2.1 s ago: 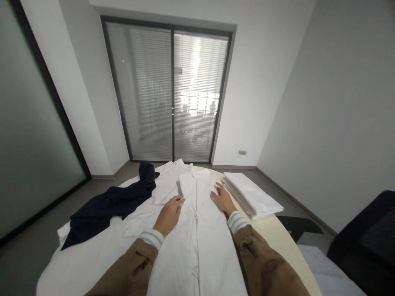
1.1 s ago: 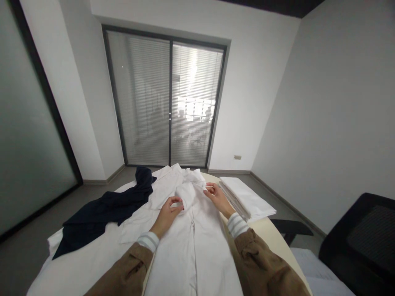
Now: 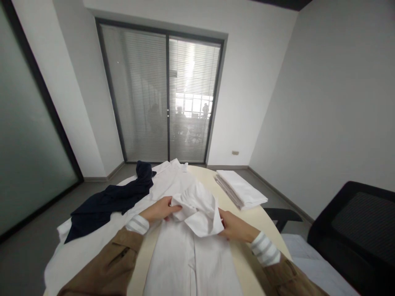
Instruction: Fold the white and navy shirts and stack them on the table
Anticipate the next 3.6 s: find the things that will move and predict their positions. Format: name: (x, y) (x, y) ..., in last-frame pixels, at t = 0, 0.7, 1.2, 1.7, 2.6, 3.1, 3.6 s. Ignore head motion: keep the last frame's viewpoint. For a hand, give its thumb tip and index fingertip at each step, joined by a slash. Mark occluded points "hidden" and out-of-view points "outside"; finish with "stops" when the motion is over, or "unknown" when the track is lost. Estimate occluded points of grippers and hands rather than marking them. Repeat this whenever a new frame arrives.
white shirt: (192, 238) (196, 236) (196, 241) (194, 249) (194, 243) (194, 246) (196, 246)
left hand: (184, 209)/(182, 207) (187, 210)/(189, 200) (172, 199)/(170, 197) (172, 205)/(170, 204) (173, 196)/(173, 191) (173, 211)/(173, 210) (171, 204)/(171, 205)
right hand: (216, 231)/(210, 221) (213, 209)/(209, 206) (213, 221)/(214, 220) (227, 207)/(216, 212) (215, 197)/(215, 187) (212, 204)/(213, 192) (212, 206)/(210, 196)

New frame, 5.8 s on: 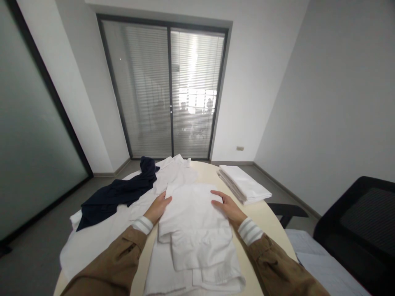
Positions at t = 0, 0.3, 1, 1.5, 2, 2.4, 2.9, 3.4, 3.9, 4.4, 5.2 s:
white shirt: (194, 232) (195, 234) (196, 233) (194, 232) (196, 228) (197, 231) (197, 233) (198, 224) (197, 214) (199, 216) (197, 210)
left hand: (174, 196)/(175, 191) (172, 194)/(174, 191) (172, 195)/(173, 191) (174, 195)/(172, 188) (176, 197)/(169, 184) (175, 199)/(173, 189) (174, 201)/(171, 186) (174, 197)/(169, 186) (178, 203)/(176, 191) (180, 217)/(177, 199) (180, 221)/(182, 210)
right hand: (213, 202)/(211, 192) (214, 202)/(211, 189) (213, 201)/(211, 190) (214, 198)/(217, 183) (214, 198)/(214, 184) (216, 202)/(211, 191) (214, 203)/(213, 187) (213, 194)/(218, 179) (214, 188)/(221, 174) (214, 201)/(216, 186) (215, 214)/(210, 203)

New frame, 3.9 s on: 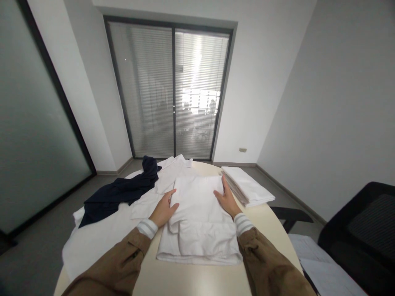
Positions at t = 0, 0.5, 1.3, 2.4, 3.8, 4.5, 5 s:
white shirt: (199, 215) (200, 217) (198, 212) (198, 215) (200, 219) (199, 227) (198, 230)
left hand: (179, 204)/(177, 191) (181, 218)/(179, 200) (181, 222)/(183, 211) (177, 235)/(182, 220) (177, 212)/(174, 200) (174, 191)/(174, 184) (175, 188)/(177, 185)
right hand: (216, 190)/(223, 175) (216, 203)/(218, 188) (217, 216)/(212, 205) (224, 224)/(215, 214) (221, 207)/(221, 195) (220, 192)/(217, 186) (218, 193)/(215, 186)

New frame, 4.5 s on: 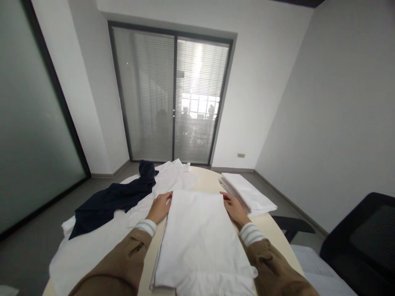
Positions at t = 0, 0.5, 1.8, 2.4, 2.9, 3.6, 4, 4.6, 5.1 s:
white shirt: (199, 238) (198, 242) (201, 231) (198, 222) (197, 220) (198, 221) (200, 223) (198, 220) (199, 219)
left hand: (173, 198)/(174, 191) (174, 195)/(176, 192) (179, 195)/(176, 192) (193, 218)/(194, 201) (195, 263)/(202, 237) (189, 262)/(196, 236) (177, 246)/(184, 233) (177, 226)/(179, 226) (178, 226)/(181, 207)
right hand: (221, 200)/(218, 193) (219, 201)/(216, 194) (219, 192)/(218, 187) (215, 198)/(219, 185) (223, 210)/(219, 213) (226, 240)/(221, 231) (229, 233)/(224, 217) unknown

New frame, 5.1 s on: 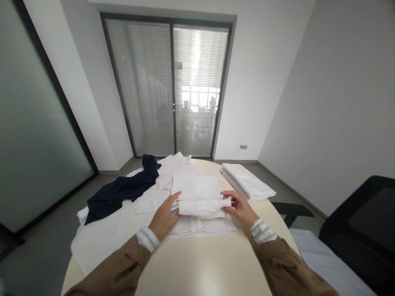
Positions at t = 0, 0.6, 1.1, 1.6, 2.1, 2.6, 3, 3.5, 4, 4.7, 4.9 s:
left hand: (180, 211)/(182, 194) (180, 210)/(183, 198) (182, 200)/(179, 198) (179, 206)/(183, 198) (181, 206)/(185, 197) (181, 202)/(183, 197) (176, 202)/(176, 202) (186, 208)/(181, 196) (181, 217)/(182, 217) (183, 233)/(185, 228) (190, 235)/(180, 233)
right hand: (222, 208)/(221, 194) (223, 205)/(221, 189) (214, 211)/(214, 188) (212, 203)/(207, 195) (208, 204)/(204, 194) (217, 205)/(206, 199) (215, 209)/(207, 210) (213, 213)/(205, 196) (216, 220)/(209, 210) (211, 232)/(212, 224) (206, 228)/(213, 228)

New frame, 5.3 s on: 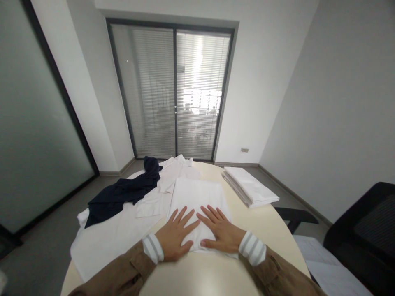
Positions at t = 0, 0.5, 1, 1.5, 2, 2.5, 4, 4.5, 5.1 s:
white shirt: (200, 215) (199, 220) (195, 224) (199, 225) (199, 225) (199, 225) (204, 216) stops
left hand: (188, 245)/(201, 222) (194, 259)/(205, 231) (196, 217)/(196, 218) (194, 201)/(190, 190) (192, 201)/(189, 190) (189, 200)/(186, 190) (184, 208)/(184, 190) (183, 200)/(182, 190) (182, 201)/(181, 195)
right hand: (203, 246)/(197, 215) (186, 199)/(188, 186) (183, 197)/(183, 188) (198, 193)/(204, 186) (206, 211)/(204, 197) (194, 207)/(196, 193) (222, 202)/(218, 190) (223, 205)/(219, 192) (225, 205)/(221, 197)

